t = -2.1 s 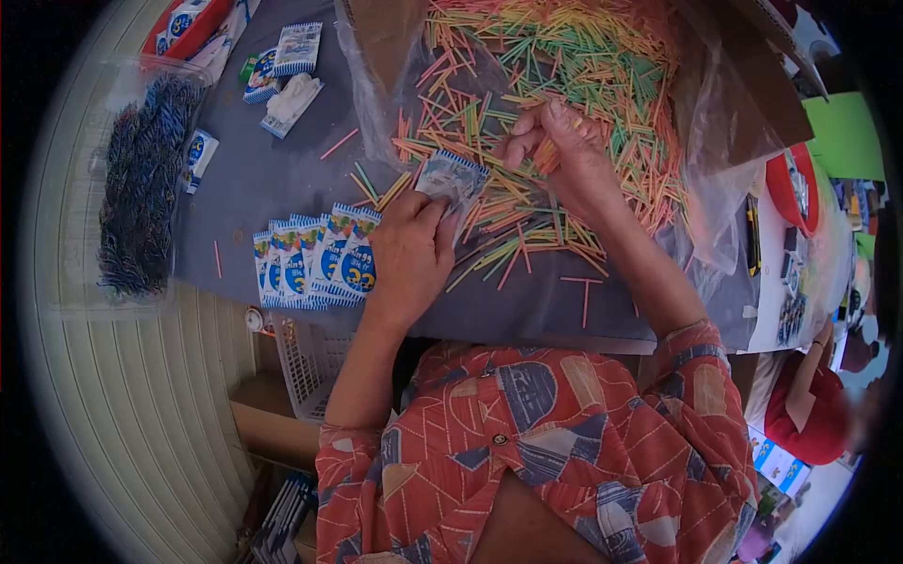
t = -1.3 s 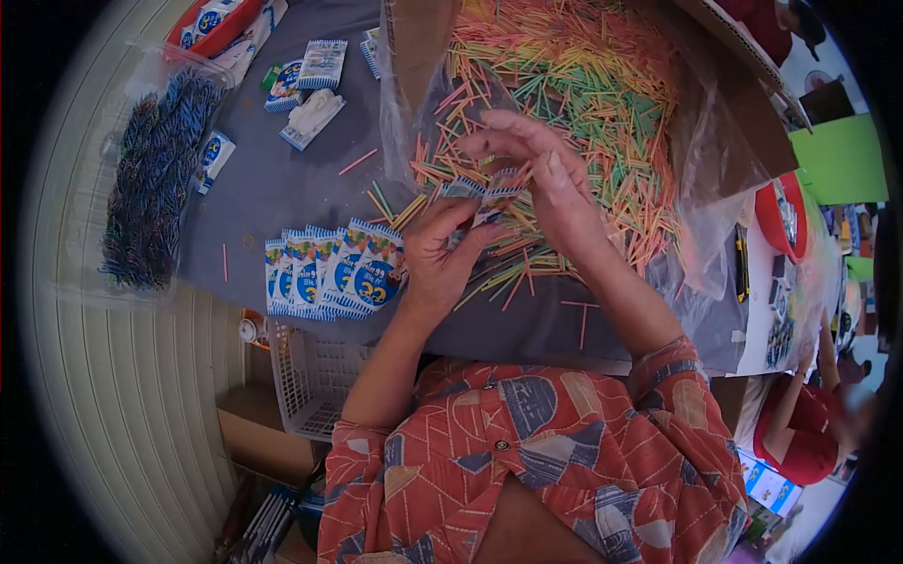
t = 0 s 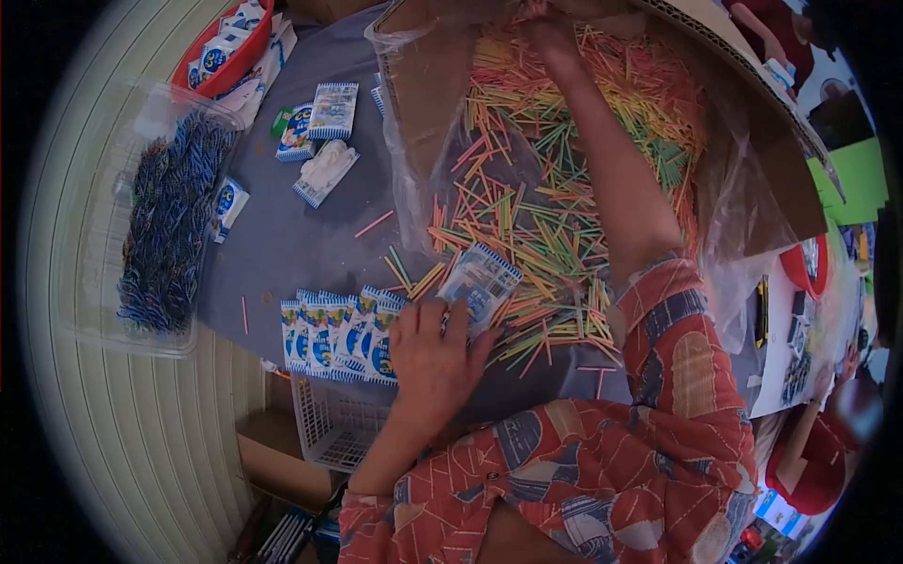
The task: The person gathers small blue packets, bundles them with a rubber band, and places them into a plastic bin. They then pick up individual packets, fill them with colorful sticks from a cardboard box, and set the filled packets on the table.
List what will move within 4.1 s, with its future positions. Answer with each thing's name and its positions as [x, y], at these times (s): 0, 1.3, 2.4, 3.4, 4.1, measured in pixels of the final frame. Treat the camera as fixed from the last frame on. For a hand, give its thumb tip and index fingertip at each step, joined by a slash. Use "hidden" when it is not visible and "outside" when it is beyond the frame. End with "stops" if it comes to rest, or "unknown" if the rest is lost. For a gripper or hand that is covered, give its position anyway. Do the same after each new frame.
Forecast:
blue and white packet: [477, 285] [491, 288] [502, 302] [388, 341] [388, 341]
bunch of colorful sticks: [536, 14] [567, 282] [512, 329] hidden hidden
left hand: [475, 330]/[464, 306] [477, 318]/[471, 309] [512, 327]/[509, 302] [489, 328]/[480, 299] [479, 305]/[472, 302]
right hand: [509, 26]/[510, 20] [580, 240]/[516, 248] [536, 309]/[469, 263] [476, 41]/[483, 28] [571, 173]/[548, 196]

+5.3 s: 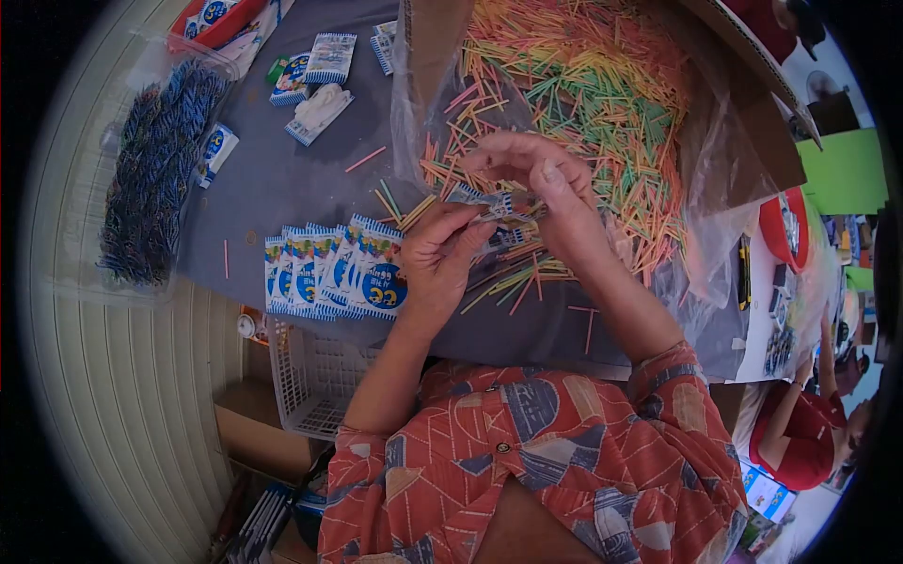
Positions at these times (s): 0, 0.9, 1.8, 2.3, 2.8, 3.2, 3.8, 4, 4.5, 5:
blue and white packet: [501, 214] [377, 266] stops
blue and white packet: hidden [477, 222] [477, 209] [476, 211] [468, 213] [466, 211] [488, 220] [514, 214] [567, 181] [573, 166]
bunch of colorful sticks: hidden hidden hidden hidden hidden [601, 12] [624, 96] [631, 138] [669, 139] [646, 131]
left hand: [486, 231]/[484, 207] [377, 288]/[348, 248] [481, 248]/[483, 230] [479, 257]/[480, 238] [472, 257]/[473, 239] [465, 251]/[467, 235] [481, 242]/[472, 228] [507, 238]/[502, 226] [551, 210]/[547, 197] [565, 187]/[559, 173]
right hand: [538, 155]/[476, 161] [527, 56]/[529, 45] [602, 56]/[587, 34] [587, 11]/outside [529, 26]/[528, 18] [586, 6]/[582, 10] [605, 69]/[586, 83] [590, 123]/[563, 143] [646, 110]/[610, 106] [618, 115]/[571, 130]

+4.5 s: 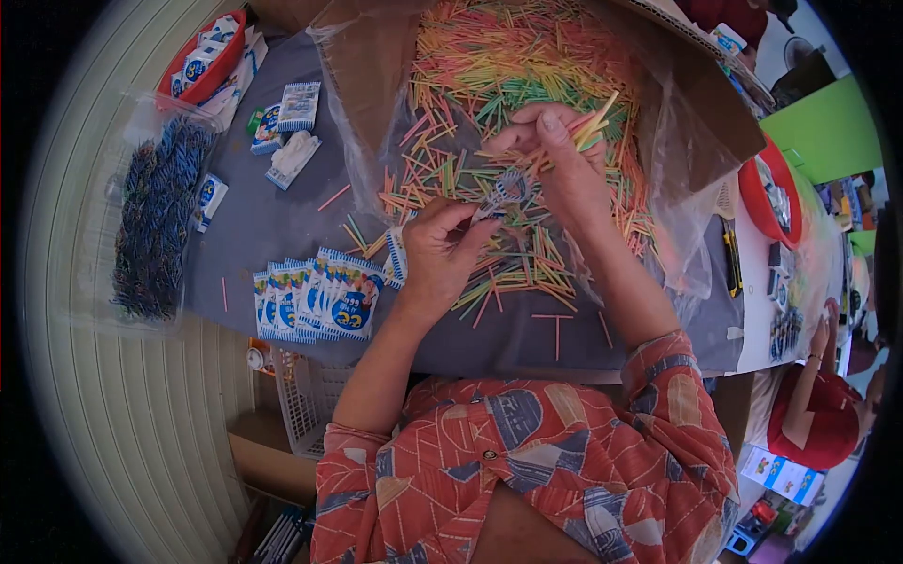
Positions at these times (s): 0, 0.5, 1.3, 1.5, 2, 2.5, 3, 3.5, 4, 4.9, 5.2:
blue and white packet: [501, 195] [506, 179] [488, 145] [480, 187] [428, 248] [434, 317] [435, 327] [354, 290] [356, 295] stops
left hand: [490, 224]/[484, 213] [502, 200]/[494, 188] [487, 172]/[486, 159] [472, 202]/[472, 197] [422, 266]/[419, 249] [434, 321]/[429, 300] [419, 328]/[417, 308] [358, 312]/[344, 298] [357, 307]/[325, 287] [428, 261]/[424, 246] [429, 262]/[426, 253]
right hand: [547, 111]/[513, 116] [522, 123]/[492, 146] [508, 129]/[485, 93] [497, 160]/[473, 129] [450, 248]/[420, 234] [470, 312]/[437, 315] [440, 330]/[406, 317] [418, 322]/[389, 298] [496, 82]/[497, 75] [472, 64]/[467, 58] [488, 27]/[481, 23]

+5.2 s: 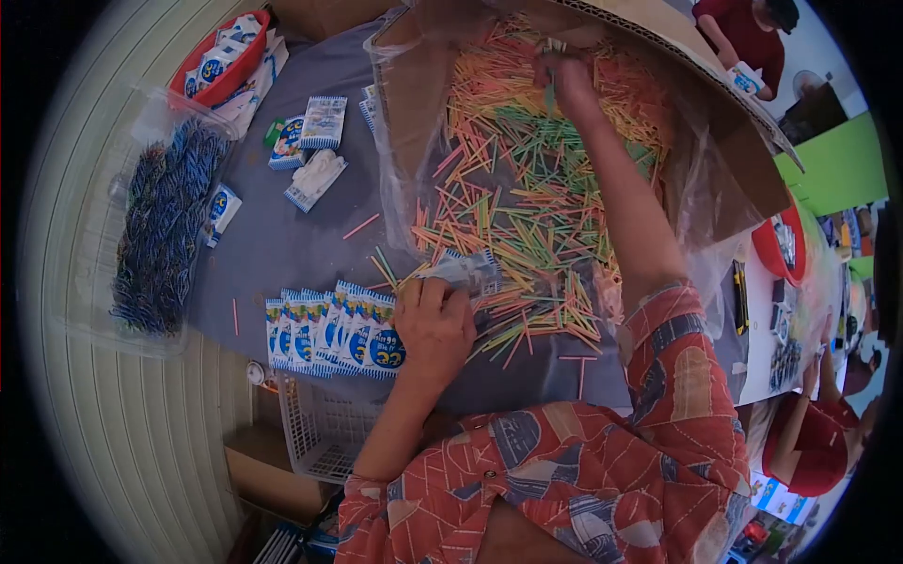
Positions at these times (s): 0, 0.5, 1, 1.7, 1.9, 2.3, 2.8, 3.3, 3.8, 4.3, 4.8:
blue and white packet: [459, 275] [467, 276] [476, 271] [543, 221] [505, 251] [386, 336] stops
bunch of colorful sticks: [552, 59] [577, 95] [570, 244] [605, 203] [650, 173] hidden hidden hidden hidden hidden hidden
bunch of colorful sticks: hidden hidden hidden hidden hidden hidden hidden hidden [563, 77] [524, 62] [555, 229]
left hand: [465, 304]/[463, 295] [464, 305]/[461, 294] [477, 303]/[469, 290] [536, 255]/[532, 237] [499, 285]/[502, 253] [399, 367]/[378, 343] [471, 306]/[462, 290] [472, 301]/[470, 285] [465, 298]/[463, 287] [454, 298]/[451, 292] [486, 295]/[474, 285]
right hand: [533, 60]/[524, 55] [559, 65]/[538, 75] [577, 202]/[531, 217] [632, 153]/[539, 151] [682, 129]/[597, 114] [521, 100]/[532, 87] [494, 95]/[482, 76] [492, 98]/[495, 82] [532, 75]/[520, 81] [522, 75]/[528, 72] [532, 203]/[475, 212]

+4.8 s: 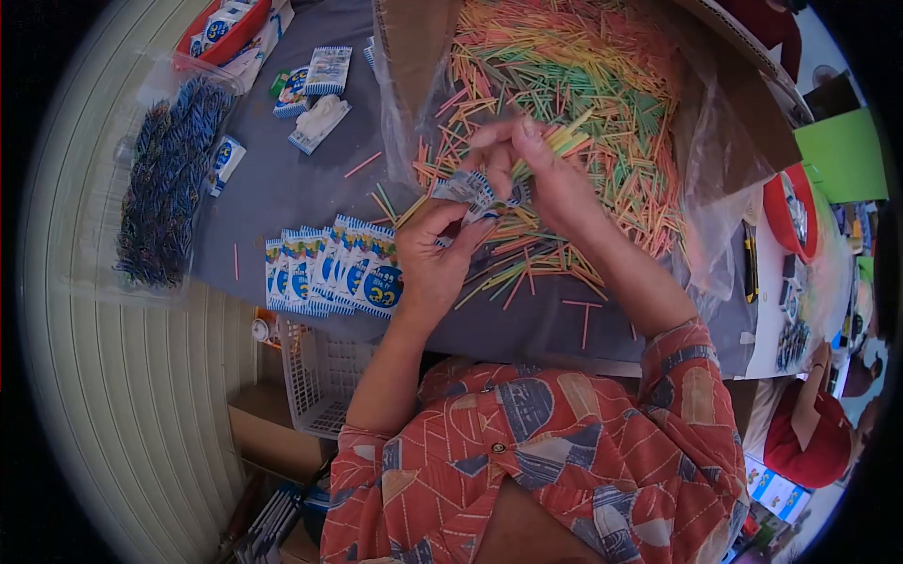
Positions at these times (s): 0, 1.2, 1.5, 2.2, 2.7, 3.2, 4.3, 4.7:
blue and white packet: [474, 199] [499, 199] [513, 194] [488, 234] [510, 188] [551, 142] [351, 271] hidden
stack of blue and white packets: [333, 268] [333, 268] [333, 268] [333, 268] [333, 268] [333, 268] [317, 270] [319, 292]
bunch of colorful sticks: [553, 147] [554, 165] [570, 161] hidden hidden hidden hidden hidden
left hand: [485, 224]/[473, 213] [505, 221]/[497, 204] [509, 207]/[502, 193] [457, 252]/[464, 228] [507, 205]/[503, 190] [559, 162]/[557, 146] [297, 258]/[282, 253] [328, 322]/[283, 287]
right hand: [528, 117]/[471, 131] [515, 159]/[474, 156] [492, 150]/[468, 164] [547, 166]/[550, 158] [536, 176]/[537, 162] [578, 135]/[557, 92] [361, 280]/[358, 255] [348, 301]/[346, 239]

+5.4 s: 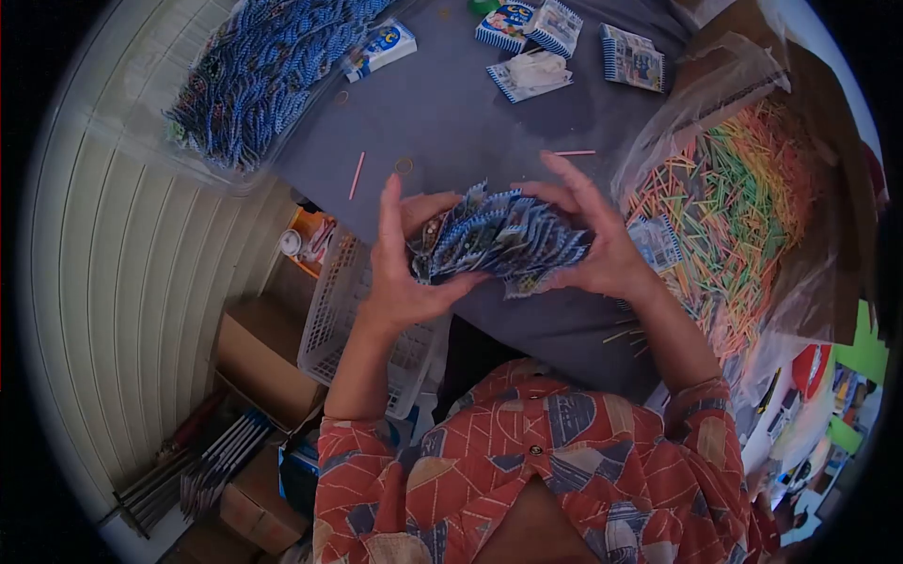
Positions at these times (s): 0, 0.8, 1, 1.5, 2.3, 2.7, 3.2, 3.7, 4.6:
stack of blue and white packets: [497, 240] [480, 258] [466, 242] [467, 238] [385, 142] [185, 63] [192, 68] [187, 95] [223, 52]
left hand: [484, 272]/[396, 171] [475, 300]/[406, 169] [471, 316]/[388, 190] [471, 283]/[441, 184] [352, 182]/[309, 92] [178, 92]/[155, 53] [173, 106]/[150, 76] [149, 129]/[146, 121] [189, 55]/[178, 74]
right hand: [537, 289]/[538, 160] [514, 284]/[483, 184] [516, 279]/[475, 180] [515, 268]/[459, 195] [427, 119]/[339, 72] [187, 43]/[159, 35] [189, 82]/[142, 60] [178, 106]/[155, 86] [505, 275]/[473, 254]

